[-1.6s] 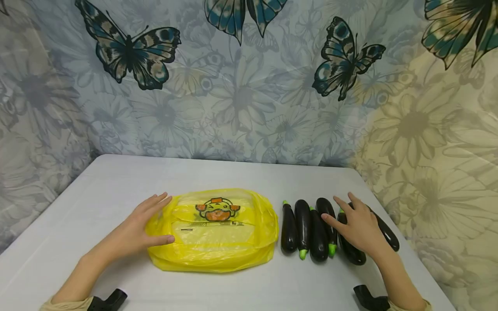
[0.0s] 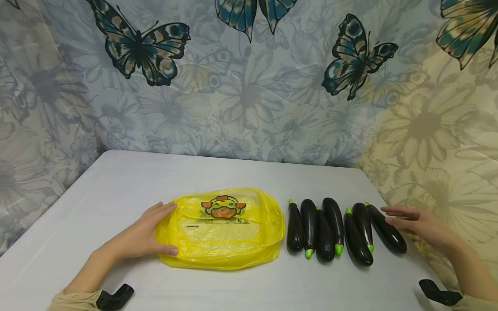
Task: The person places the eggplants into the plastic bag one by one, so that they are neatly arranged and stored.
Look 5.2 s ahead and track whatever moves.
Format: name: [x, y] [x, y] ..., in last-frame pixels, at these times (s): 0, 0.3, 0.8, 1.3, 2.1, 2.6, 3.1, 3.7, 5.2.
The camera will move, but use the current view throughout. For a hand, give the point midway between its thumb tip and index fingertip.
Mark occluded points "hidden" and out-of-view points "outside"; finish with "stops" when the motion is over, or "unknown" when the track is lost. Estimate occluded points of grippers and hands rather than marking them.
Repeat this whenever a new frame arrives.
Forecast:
dark purple eggplant: [387, 230] [387, 230] [388, 230] [389, 232] [386, 223] [365, 215] [336, 210] [306, 214] [185, 226]
right hand: [395, 214] [393, 218] [394, 222] [395, 223] [395, 215] [376, 208] [348, 201] [317, 204] [189, 217]

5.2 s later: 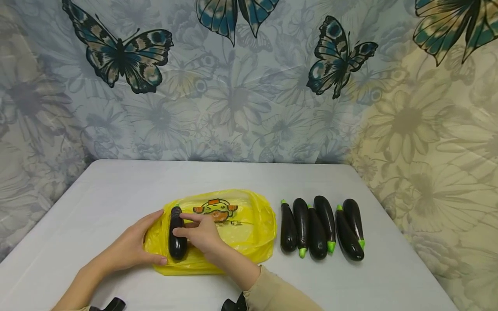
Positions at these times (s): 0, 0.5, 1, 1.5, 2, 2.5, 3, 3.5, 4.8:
right hand: [181, 224] [180, 230] [179, 233] [176, 233] [177, 233] [177, 234] [177, 234] [176, 235] [182, 241]

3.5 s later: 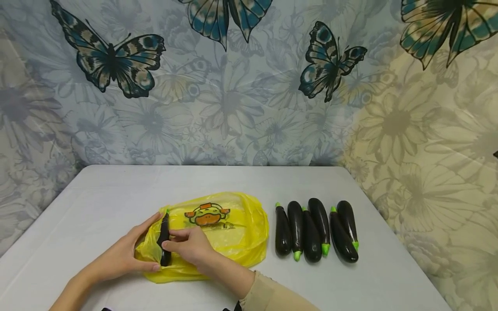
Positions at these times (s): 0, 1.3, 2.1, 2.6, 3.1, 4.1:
right hand: [169, 240] [175, 246] [210, 227] [277, 213] [328, 206] [367, 204]

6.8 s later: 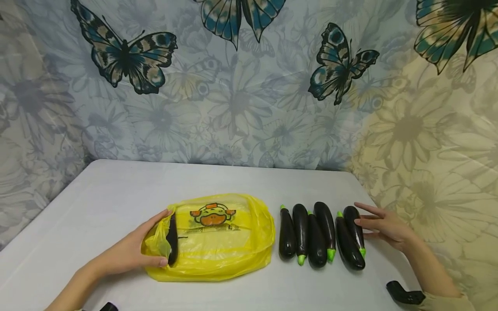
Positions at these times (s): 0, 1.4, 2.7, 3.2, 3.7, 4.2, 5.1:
dark purple eggplant: [355, 229] [356, 230] [360, 230] [361, 228] [361, 227] [363, 227] [368, 228]
right hand: [363, 212] [362, 217] [369, 213] [370, 211] [371, 210] [373, 210] [376, 211]

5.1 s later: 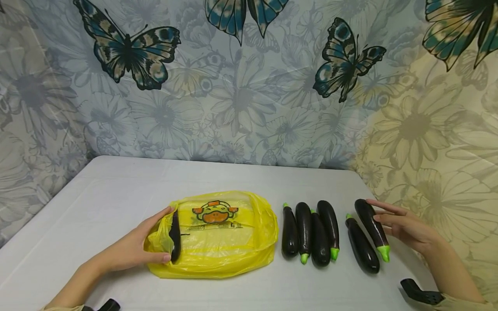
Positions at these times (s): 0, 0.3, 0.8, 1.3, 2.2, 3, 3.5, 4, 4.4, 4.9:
dark purple eggplant: [373, 228] [373, 228] [373, 228] [372, 228] [357, 226] [332, 224] [299, 227] [255, 226] [216, 224] [188, 229]
right hand: [381, 210] [382, 210] [383, 210] [381, 210] [365, 204] [339, 202] [305, 204] [263, 203] [225, 202] [194, 210]

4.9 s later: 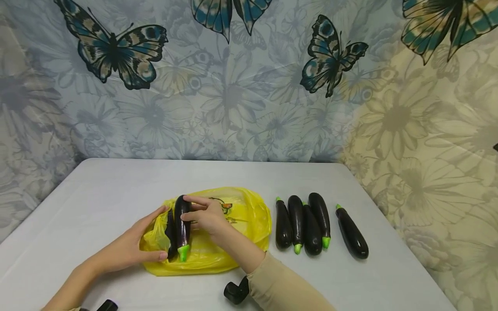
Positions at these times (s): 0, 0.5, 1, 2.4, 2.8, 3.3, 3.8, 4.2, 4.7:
right hand: [188, 207] [187, 212] [187, 214] [188, 215] [190, 220] [190, 221] [191, 222] [197, 216] [206, 211]

